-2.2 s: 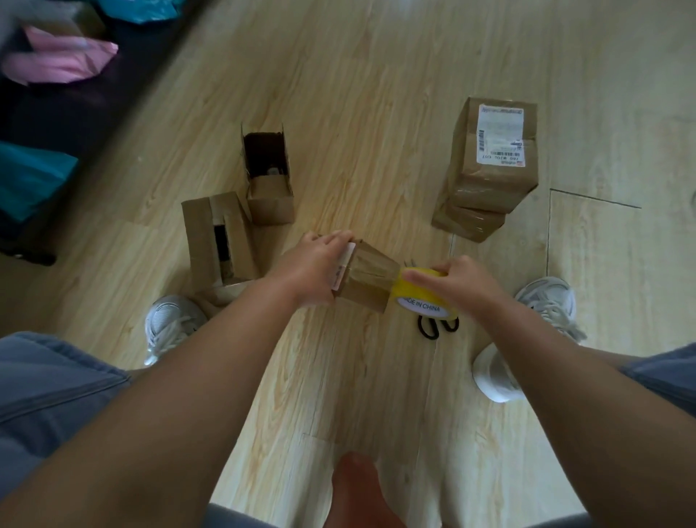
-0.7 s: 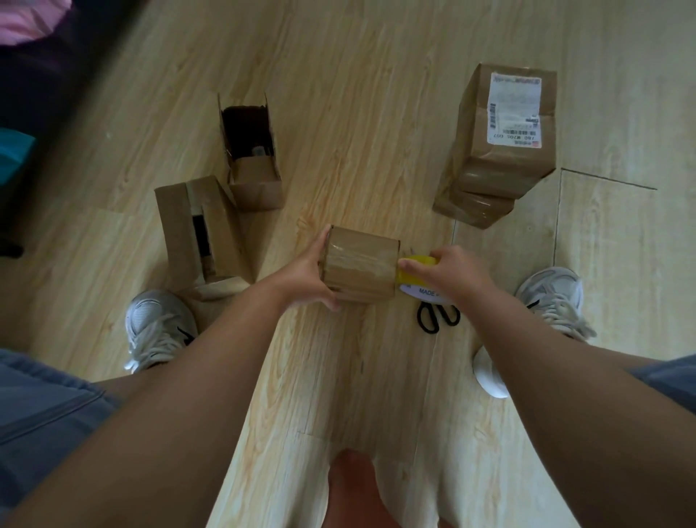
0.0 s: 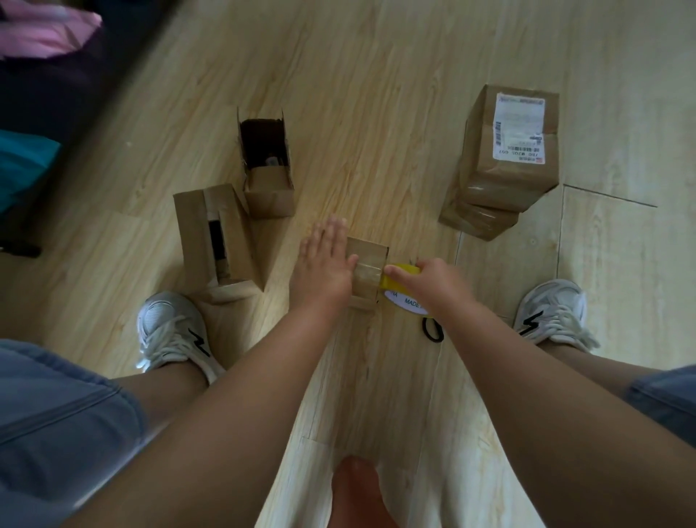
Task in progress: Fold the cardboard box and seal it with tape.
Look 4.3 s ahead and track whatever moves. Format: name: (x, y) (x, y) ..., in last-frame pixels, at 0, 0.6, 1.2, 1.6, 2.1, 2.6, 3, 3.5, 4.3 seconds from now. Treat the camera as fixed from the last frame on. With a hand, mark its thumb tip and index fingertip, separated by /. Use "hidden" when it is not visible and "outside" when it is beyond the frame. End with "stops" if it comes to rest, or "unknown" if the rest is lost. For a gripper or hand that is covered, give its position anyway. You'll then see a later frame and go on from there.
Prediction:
small taped cardboard box: (359, 272) (336, 260) (353, 274) (367, 278) (354, 278) (359, 283) (356, 274) (352, 272) (344, 268)
yellow tape roll: (405, 287) (400, 293) (400, 283) (429, 296) (437, 303) (425, 299) (415, 295) (409, 296) (408, 291)
left hand: (349, 250)/(335, 214) (362, 302)/(382, 235) (350, 310)/(362, 228) (352, 308)/(357, 228) (323, 307)/(327, 226) (323, 313)/(325, 239) (314, 291)/(308, 237) (343, 297)/(337, 248) (368, 322)/(382, 264)
right hand: (385, 264)/(410, 284) (379, 271)/(405, 291) (388, 268)/(417, 292) (417, 266)/(444, 295) (413, 284)/(442, 298) (404, 281)/(433, 298) (398, 275)/(426, 298) (392, 273)/(420, 296) (401, 280)/(412, 280)

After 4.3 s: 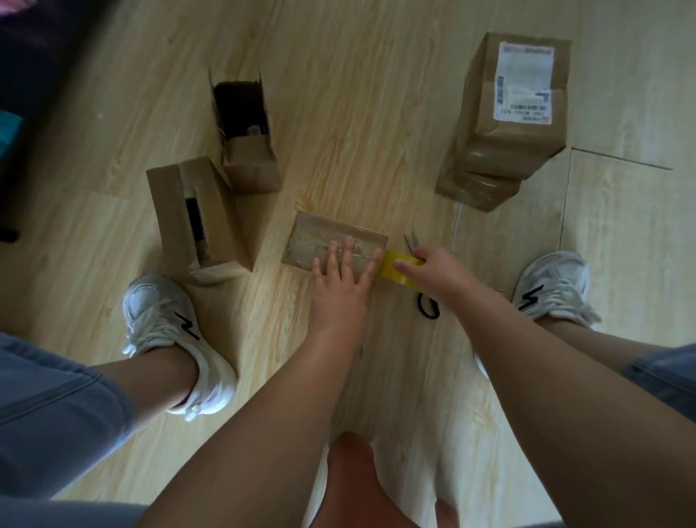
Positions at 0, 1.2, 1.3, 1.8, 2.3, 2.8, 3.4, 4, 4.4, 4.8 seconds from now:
small taped cardboard box: (333, 247) (306, 271) stops
yellow tape roll: (402, 269) (384, 245) stops
black-handled scissors: (425, 288) (425, 288) (425, 288) (429, 277) (431, 283) (420, 276) (394, 302) (386, 291) (392, 287) (391, 286)
left hand: (360, 302)/(373, 242) (356, 278)/(343, 239) (354, 275)/(343, 239) (352, 280)/(341, 252) (356, 274)/(344, 246) (343, 274)/(342, 237) (334, 278)/(341, 237) stops
right hand: (394, 258)/(407, 257) (394, 226)/(407, 207) (411, 231)/(422, 214) (425, 294)/(445, 287) (429, 295)/(440, 308) (410, 292)/(411, 297) (382, 297)/(393, 332) (369, 287)/(388, 320) (375, 289)/(402, 313) (373, 281)/(386, 303)

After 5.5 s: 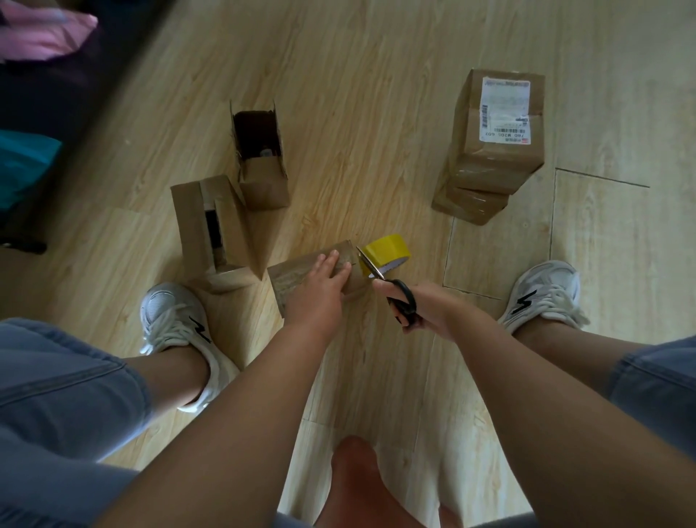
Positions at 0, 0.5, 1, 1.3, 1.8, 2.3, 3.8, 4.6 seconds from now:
small taped cardboard box: (312, 278) (313, 278) (313, 280) (311, 276) (317, 276) (316, 276) (325, 285) (341, 231)
black-handled scissors: (388, 284) (387, 280) (415, 259) (437, 278) (427, 284) (410, 325) stops
left hand: (337, 287)/(347, 255) (336, 288)/(348, 257) (341, 288)/(347, 255) (349, 277)/(344, 252) (341, 283)/(339, 250) (324, 287)/(317, 252) (300, 311)/(304, 241) (333, 236)/(280, 205)
right hand: (368, 284)/(388, 308) (367, 278)/(383, 300) (395, 259)/(407, 283) (427, 290)/(448, 304) (436, 303)/(435, 314) (354, 271)/(355, 254) (331, 324)/(336, 237) (342, 287)/(394, 213)

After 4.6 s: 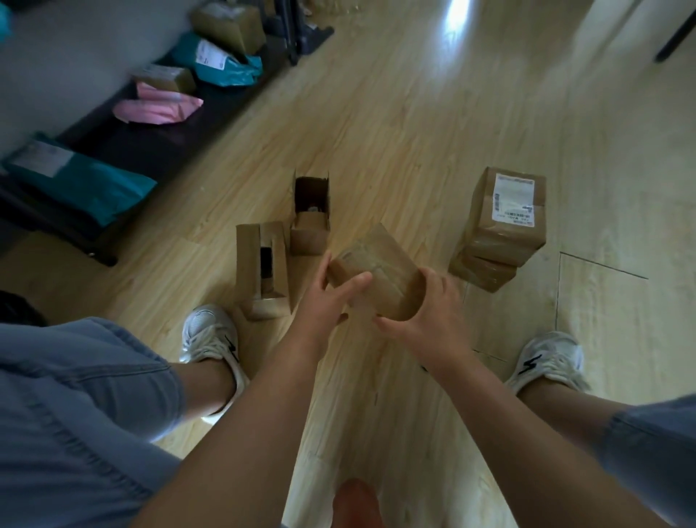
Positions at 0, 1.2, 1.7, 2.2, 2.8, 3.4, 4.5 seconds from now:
small taped cardboard box: (377, 272) (384, 279) (379, 281) (381, 289) (378, 293) (364, 305) (360, 310)
left hand: (373, 273)/(330, 247) (357, 273)/(338, 248) (341, 263)/(348, 266) (366, 284)/(358, 272) (355, 282)/(344, 271) (358, 285)/(345, 289) (333, 292)/(324, 285)
right hand: (373, 317)/(420, 265) (381, 310)/(429, 270) (401, 297)/(393, 299) (419, 314)/(402, 309) (412, 314)/(401, 307) (386, 291)/(397, 289) (377, 303)/(387, 285)

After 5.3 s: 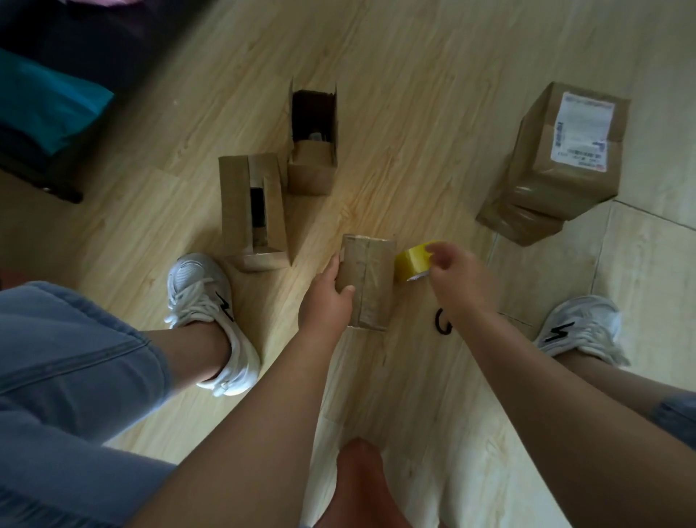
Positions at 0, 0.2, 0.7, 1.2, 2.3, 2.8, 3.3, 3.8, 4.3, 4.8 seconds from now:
small taped cardboard box: (365, 282) (368, 281) (378, 282) (376, 285) (376, 285) (376, 285) (394, 291) (391, 286) stops
yellow tape roll: (415, 262) (415, 262) (443, 259) (438, 269) (406, 301) (430, 323) (447, 314) (408, 336) (395, 337) (390, 332)
left hand: (352, 284)/(337, 245) (353, 283)/(337, 245) (361, 282)/(357, 244) (415, 263)/(403, 245) (357, 260)/(361, 263) (337, 242)/(340, 247) (353, 301)/(365, 303) (338, 239)/(337, 241) (351, 248)/(349, 250) (345, 248)/(349, 249)
right hand: (440, 268)/(426, 246) (446, 277)/(434, 228) (448, 274)/(457, 244) (433, 289)/(445, 262) (369, 311)/(405, 301) (403, 280)/(418, 307) (421, 284)/(451, 312) (389, 294)/(423, 330) (388, 301)/(411, 335) (382, 298)/(402, 330)

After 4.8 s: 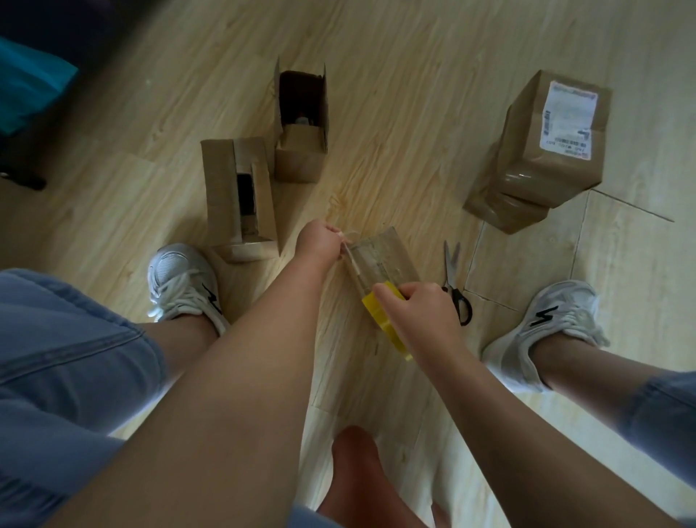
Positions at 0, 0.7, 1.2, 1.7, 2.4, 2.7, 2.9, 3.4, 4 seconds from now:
small taped cardboard box: (384, 270) (384, 270) (384, 270) (383, 231) (392, 238) (391, 238) (392, 237) (394, 234) (397, 232)
yellow tape roll: (389, 319) (398, 324) (403, 320) (394, 271) (420, 298) (418, 301) (418, 303) (417, 311) (418, 309)
left hand: (337, 236)/(341, 238) (356, 248)/(344, 233) (370, 249)/(367, 242) (344, 219)/(341, 216) (349, 220)/(344, 217) (348, 220)/(343, 217) (349, 220)/(344, 216) (346, 217)/(344, 218) (383, 246)/(363, 209)
right hand: (379, 286)/(400, 317) (388, 290)/(415, 319) (392, 281)/(421, 310) (377, 246)/(404, 275) (412, 273)/(430, 310) (412, 277)/(429, 310) (411, 280)/(427, 312) (408, 283)/(423, 316) (408, 280)/(423, 310)

